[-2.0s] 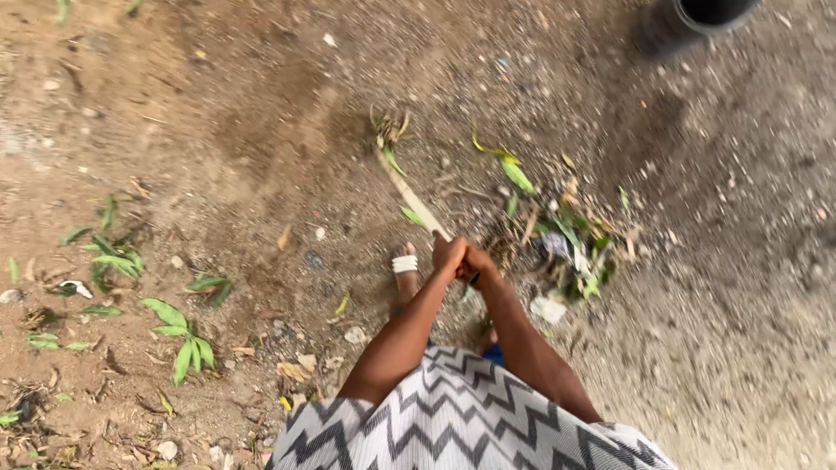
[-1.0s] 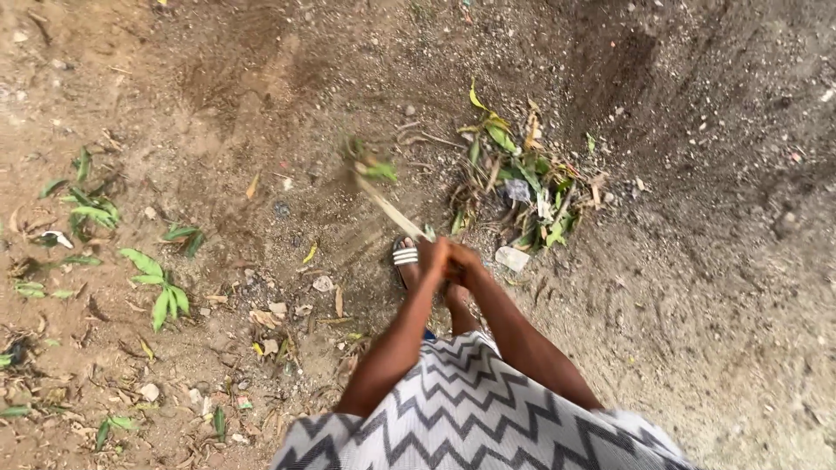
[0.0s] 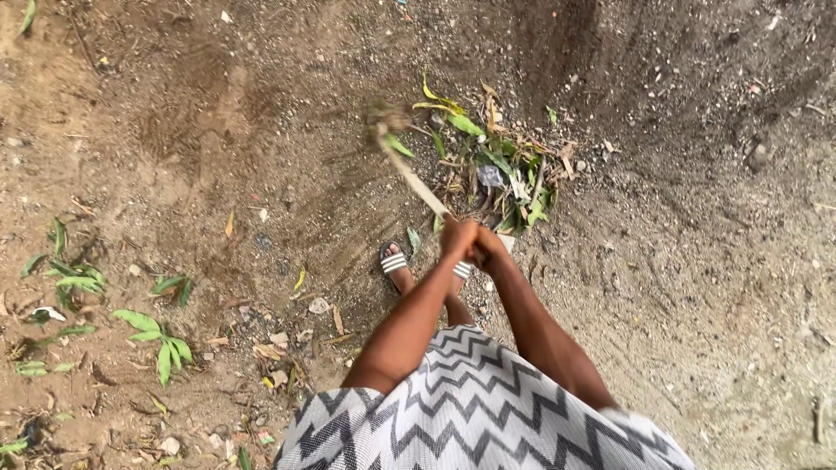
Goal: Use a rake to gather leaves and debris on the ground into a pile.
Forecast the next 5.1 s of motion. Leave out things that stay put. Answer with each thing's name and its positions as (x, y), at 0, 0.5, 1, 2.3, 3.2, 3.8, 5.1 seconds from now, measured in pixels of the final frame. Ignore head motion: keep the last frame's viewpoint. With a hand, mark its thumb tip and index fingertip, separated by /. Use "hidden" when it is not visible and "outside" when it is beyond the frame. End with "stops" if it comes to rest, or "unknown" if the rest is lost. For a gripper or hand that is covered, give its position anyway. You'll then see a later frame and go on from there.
wooden-handled rake: (417, 184) (449, 177) (406, 174) (412, 150) (446, 154) (454, 170) (442, 176)
small clump of leaves and twigs: (384, 120) (461, 84) (439, 34) (478, 59) (525, 91) (556, 97) (502, 104)
left hand: (469, 226)/(444, 217) (469, 214)/(459, 213) (413, 218)/(403, 208) (411, 167)/(409, 177) (424, 182)/(423, 204) (440, 189)/(435, 195) (430, 195)/(428, 202)
right hand: (471, 228)/(465, 240) (464, 266)/(458, 252) (425, 188)/(421, 199) (386, 242)/(386, 242) (445, 166)/(439, 172) (521, 115)/(524, 110) (515, 125)/(522, 120)

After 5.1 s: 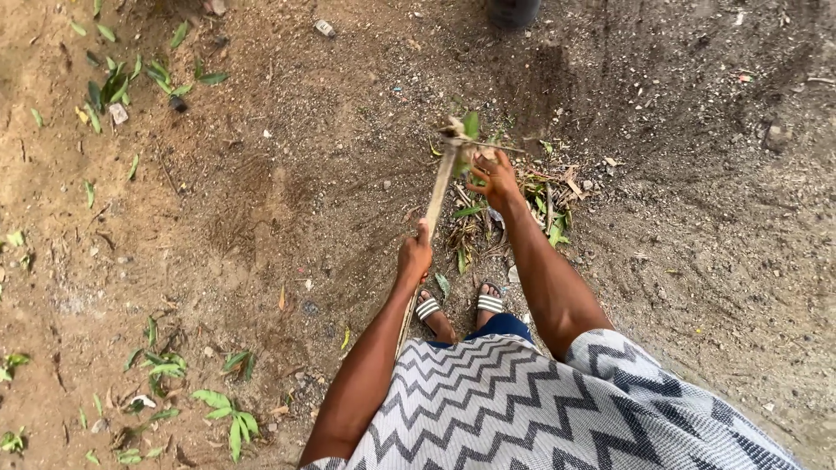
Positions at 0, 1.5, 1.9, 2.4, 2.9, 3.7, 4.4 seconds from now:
wooden-handled rake: (432, 211) (439, 222) (445, 230) (447, 231) (437, 219) (414, 204) (384, 173)
small clump of leaves and twigs: (465, 141) (479, 142) (501, 148) (491, 157) (477, 168) stops
left hand: (423, 229)/(426, 236) (424, 230)/(430, 265) (432, 232)/(429, 243) (434, 230)/(440, 265) (424, 223)/(433, 259) (408, 200)/(418, 225) (376, 214)/(372, 219)
right hand: (478, 155)/(487, 150) (502, 150)/(490, 140) (502, 148)/(489, 142) (504, 157)/(502, 158) (529, 163)/(516, 172) (425, 231)/(413, 245) (381, 175)/(374, 182)

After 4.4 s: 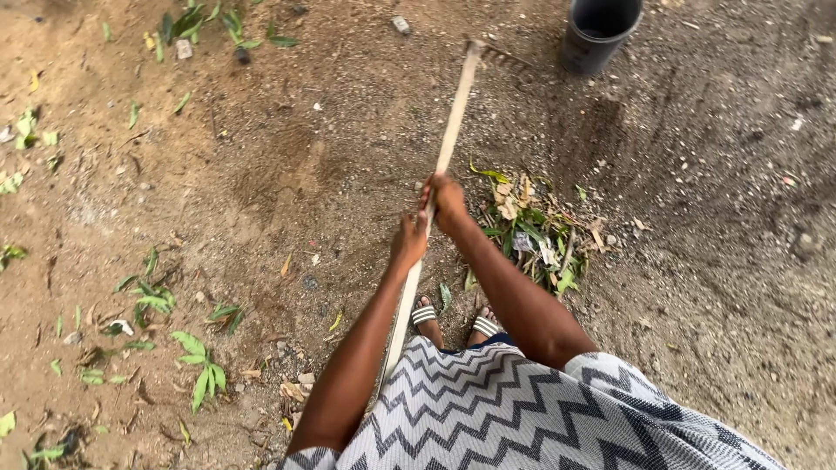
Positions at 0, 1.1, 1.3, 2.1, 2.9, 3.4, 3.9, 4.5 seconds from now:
wooden-handled rake: (439, 176) (400, 180) (410, 189) (409, 176) (384, 211) (345, 227) (293, 238) (229, 286)
left hand: (421, 212)/(414, 216) (399, 192)/(408, 198) (402, 208)/(409, 211) (419, 238)/(428, 256) (405, 238)/(414, 254) (383, 241)/(394, 254) (331, 242)/(340, 248) (264, 278)/(282, 273)
right hand: (436, 178)/(426, 182) (404, 246)/(397, 261) (411, 229)/(401, 244) (424, 220)/(418, 230) (422, 255)/(412, 274) (382, 267)/(384, 281) (321, 257)/(325, 266) (280, 281)/(292, 285)

